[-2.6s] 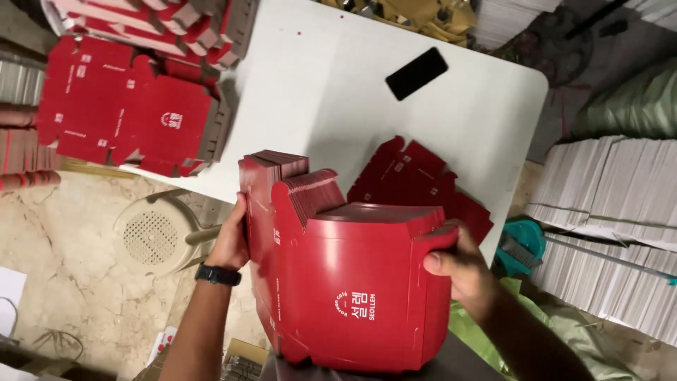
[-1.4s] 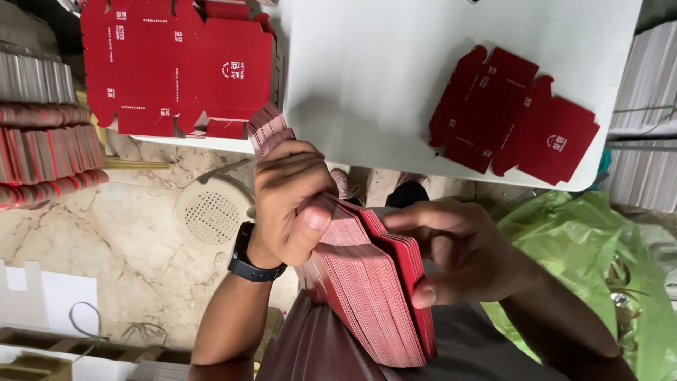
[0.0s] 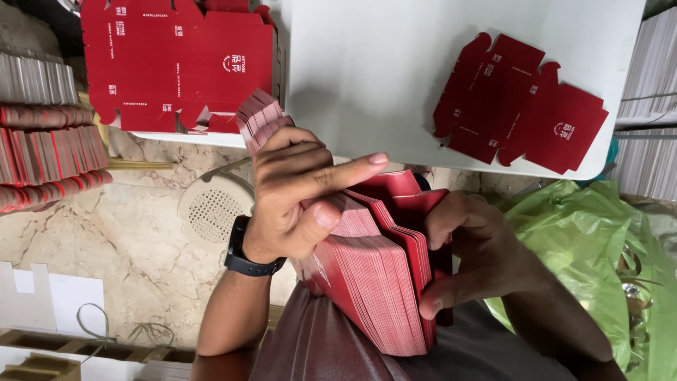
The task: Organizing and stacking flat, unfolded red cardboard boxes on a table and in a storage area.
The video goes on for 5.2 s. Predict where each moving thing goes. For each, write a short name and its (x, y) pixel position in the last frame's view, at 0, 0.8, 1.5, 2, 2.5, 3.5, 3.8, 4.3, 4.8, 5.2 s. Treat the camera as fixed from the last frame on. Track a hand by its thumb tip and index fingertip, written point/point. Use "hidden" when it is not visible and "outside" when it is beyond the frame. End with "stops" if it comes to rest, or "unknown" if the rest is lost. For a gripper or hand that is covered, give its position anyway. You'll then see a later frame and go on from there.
thick stack of flat red boxes: (354, 265) (373, 259) (486, 237) (574, 223) (608, 224) (478, 224) (467, 219) (525, 215) (620, 213) (632, 209)
left hand: (331, 213)/(378, 161) (355, 202)/(398, 151) (476, 178)/(489, 118) (559, 174)/(552, 104) (598, 173)/(588, 102) (464, 174)/(481, 111) (459, 159)/(476, 98) (532, 159)/(537, 92) (620, 168)/(615, 100) (630, 163)/(626, 99)
right hand: (432, 314)/(443, 253) (446, 311)/(457, 241) (578, 289)/(553, 212) (653, 246)/(633, 181) outside/(639, 193) (563, 252)/(547, 201) (541, 212)/(551, 173) (608, 246)/(590, 189) outside/(676, 185) outside

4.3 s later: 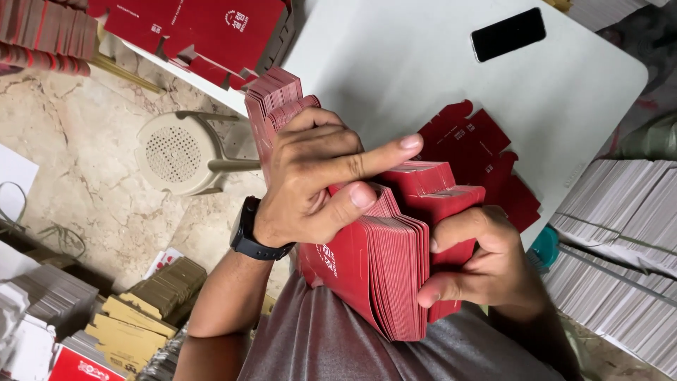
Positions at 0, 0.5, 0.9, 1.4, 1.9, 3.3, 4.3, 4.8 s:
thick stack of flat red boxes: (365, 241) (434, 271) (446, 273) (365, 247) (284, 199) (397, 265) (338, 241) (298, 222)
left hand: (368, 188)/(407, 141) (434, 227)/(465, 177) (446, 229)/(473, 180) (359, 196)/(397, 152) (272, 138)/(329, 110) (396, 213)/(432, 177) (350, 188)/(394, 156) (311, 165)/(365, 144)
right hand: (426, 299)/(436, 247) (498, 323)/(495, 270) (501, 286)/(524, 260) (416, 305)/(427, 255) (331, 269)/(351, 223) (438, 320)/(447, 272) (400, 276)/(398, 262) (352, 287)/(380, 245)

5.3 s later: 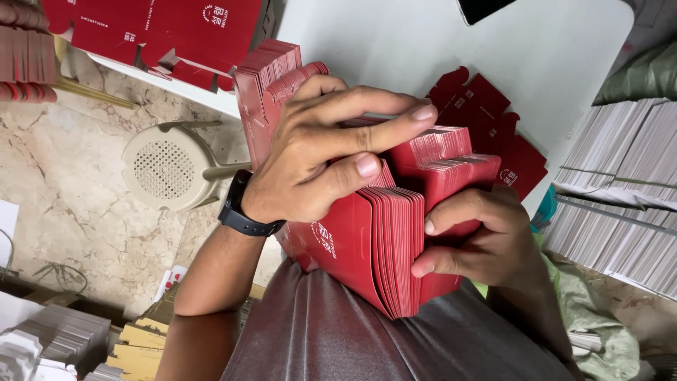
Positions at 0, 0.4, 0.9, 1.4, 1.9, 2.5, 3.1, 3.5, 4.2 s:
thick stack of flat red boxes: (362, 212) (388, 216) (432, 224) (437, 221) (405, 215) (399, 210) (466, 217) (436, 213) (254, 18)
left hand: (374, 156)/(423, 122) (403, 163)/(441, 117) (457, 169)/(493, 124) (462, 173)/(493, 121) (419, 161)/(453, 111) (419, 152)/(452, 103) (496, 178)/(523, 157) (475, 172)/(490, 160) outside/(48, 195)
right hand: (414, 271)/(431, 231) (449, 240)/(487, 205) (483, 269)/(494, 229) (492, 270)/(496, 225) (456, 264)/(465, 219) (453, 257)/(460, 214) (505, 246)/(533, 208) (489, 218)/(488, 200) (407, 58)/outside

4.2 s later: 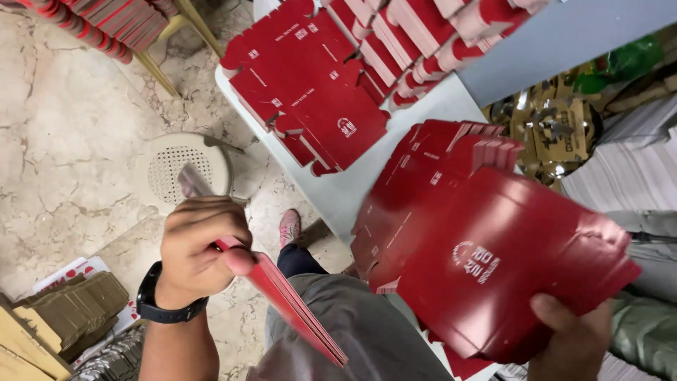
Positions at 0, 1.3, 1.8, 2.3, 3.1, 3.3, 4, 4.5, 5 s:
thick stack of flat red boxes: (481, 243) (318, 109) stops
stack of flat red boxes: (465, 365) (465, 365) (466, 314) (440, 332) (501, 322) (503, 324) (537, 343) (457, 350) outside
thin stack of flat red boxes: (270, 280) (416, 191) hidden hidden hidden hidden hidden hidden hidden
left hand: (245, 269)/(243, 252) (548, 298)/(522, 275) (453, 263)/(452, 236) (432, 304)/(412, 284) (468, 280)/(489, 254) (468, 285)/(489, 253) (506, 259)/(502, 251) (381, 238)/(385, 242) outside/(525, 338)
right hand: (535, 300)/(562, 242) (449, 294)/(460, 294) (472, 353)/(480, 361) (463, 366)/(475, 376) (497, 362)/(532, 379) (504, 368)/(535, 379) outside outside/(543, 359) outside

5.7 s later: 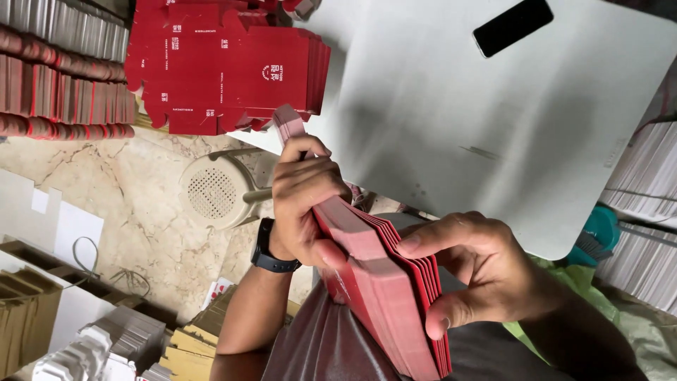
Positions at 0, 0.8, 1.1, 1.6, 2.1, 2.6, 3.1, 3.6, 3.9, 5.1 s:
stack of flat red boxes: (365, 270) (478, 291) (513, 308) (539, 325) (507, 317) (419, 299) (368, 281) (360, 272) (379, 275) (505, 289)
left hand: (329, 266)/(346, 203) (454, 283)/(484, 196) (491, 306)/(520, 214) (518, 321)/(540, 224) (487, 315)/(515, 221) (385, 302)/(434, 214) (323, 280)/(387, 204) (332, 264)/(393, 193) (347, 268)/(407, 194) (489, 285)/(521, 202)
right hand: (438, 329)/(408, 248) (568, 356)/(555, 279) (583, 370)/(599, 291) (614, 354)/(631, 300) (570, 379)/(593, 308) (483, 371)/(502, 301) (416, 361)/(441, 293) (405, 341)/(429, 280) (424, 344)/(455, 278) (575, 356)/(593, 283)

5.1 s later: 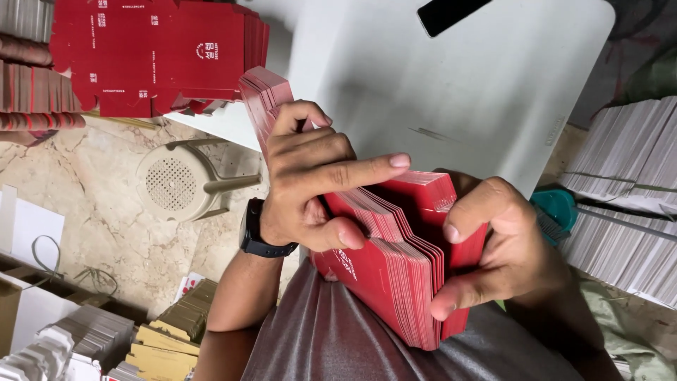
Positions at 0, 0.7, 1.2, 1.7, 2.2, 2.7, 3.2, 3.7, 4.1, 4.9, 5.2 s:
stack of flat red boxes: (376, 246) (372, 249) (302, 232) (241, 216) (229, 206) (263, 207) (306, 217) (337, 218) (322, 229) (253, 246) (242, 241)
left hand: (354, 241)/(399, 159) (346, 249)/(392, 165) (262, 233)/(330, 153) (185, 215)/(270, 145) (171, 201)/(261, 139) (207, 201)/(288, 134) (269, 213)/(340, 141) (304, 219)/(364, 134) (298, 223)/(363, 142) (209, 254)/(293, 169) (195, 252)/(273, 157)
right hand: (438, 307)/(455, 234) (447, 270)/(454, 217) (361, 298)/(379, 225) (288, 284)/(305, 218) (272, 276)/(289, 215) (332, 236)/(332, 205) (371, 288)/(391, 219) (413, 258)/(425, 208) (386, 294)/(415, 220) (319, 293)/(341, 241) (312, 268)/(312, 244)

